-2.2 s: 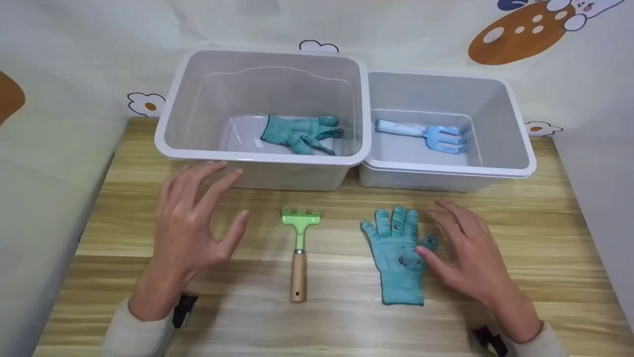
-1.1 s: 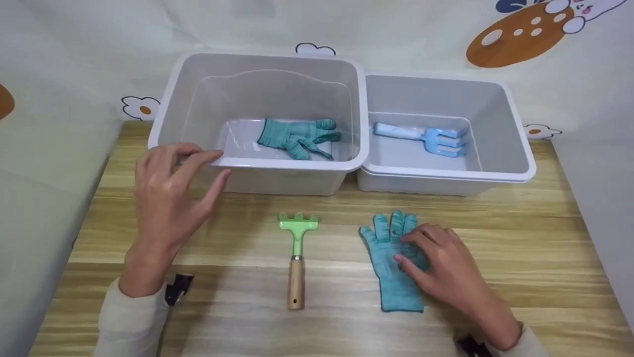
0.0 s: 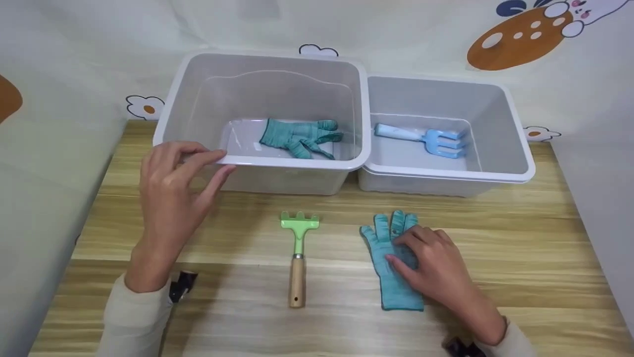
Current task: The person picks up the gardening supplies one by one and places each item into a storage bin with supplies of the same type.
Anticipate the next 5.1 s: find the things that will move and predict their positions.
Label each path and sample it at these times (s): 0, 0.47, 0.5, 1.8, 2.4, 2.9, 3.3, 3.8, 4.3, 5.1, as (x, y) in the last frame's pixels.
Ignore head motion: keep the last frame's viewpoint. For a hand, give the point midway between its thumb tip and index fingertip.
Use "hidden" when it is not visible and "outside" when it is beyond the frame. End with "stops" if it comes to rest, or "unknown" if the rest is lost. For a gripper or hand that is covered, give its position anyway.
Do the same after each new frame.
teal gardening glove: (396, 260) (396, 260) (396, 260) (396, 261) (397, 253) (396, 252) (395, 249) (390, 242) (387, 237) (382, 228)
right hand: (387, 255) (388, 254) (388, 254) (391, 255) (397, 244) (398, 244) (396, 243) (393, 239) (391, 236) (388, 225)

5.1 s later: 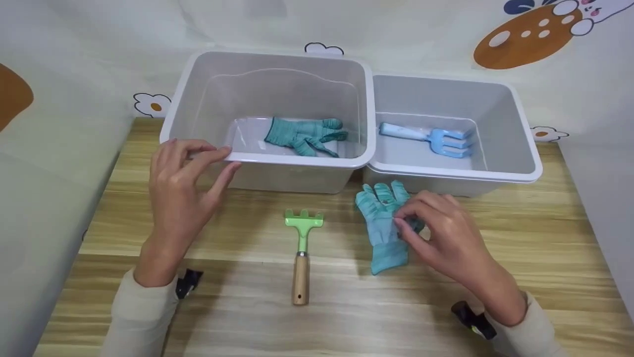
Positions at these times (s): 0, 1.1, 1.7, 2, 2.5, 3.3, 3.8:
teal gardening glove: (386, 226) (390, 212) (391, 185) (391, 174) (390, 152) (370, 128) (363, 117)
right hand: (392, 224) (397, 202) (404, 177) (402, 163) (402, 140) (382, 113) (373, 101)

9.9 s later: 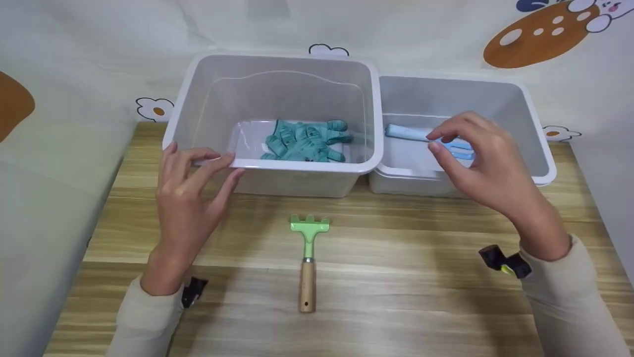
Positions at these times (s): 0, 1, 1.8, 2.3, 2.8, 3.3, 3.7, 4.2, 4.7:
left hand: (233, 166) (232, 166) (232, 166) (232, 167) (246, 182) (287, 218) (305, 236) (312, 246) (313, 250)
right hand: (426, 146) (477, 172) (488, 184) stops

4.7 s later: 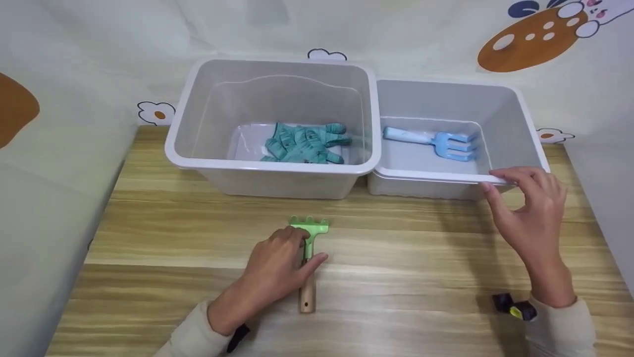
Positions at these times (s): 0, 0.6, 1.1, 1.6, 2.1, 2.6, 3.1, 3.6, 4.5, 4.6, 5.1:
green hand rake with wooden handle: (308, 262) (308, 262) (307, 261) (304, 259) (301, 258) (297, 255) (296, 252) (293, 251) (311, 248) (311, 243) (318, 214)
left hand: (313, 251) (308, 258) (310, 259) (309, 260) (305, 259) (300, 257) (300, 254) (301, 254) (323, 254) (323, 250) (331, 223)

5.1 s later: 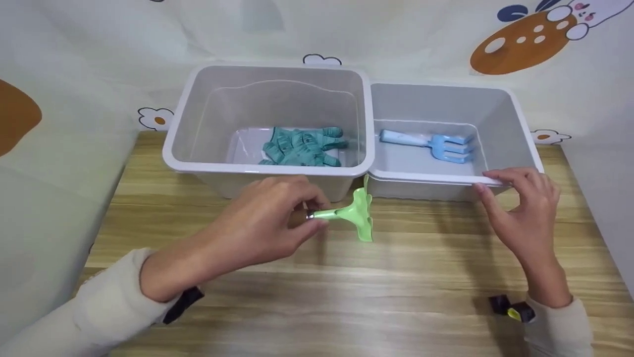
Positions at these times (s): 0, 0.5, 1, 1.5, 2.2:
green hand rake with wooden handle: (310, 215) (325, 189) (342, 166) (360, 144) (374, 121)
left hand: (325, 224) (334, 198) (350, 175) (370, 153) (383, 128)

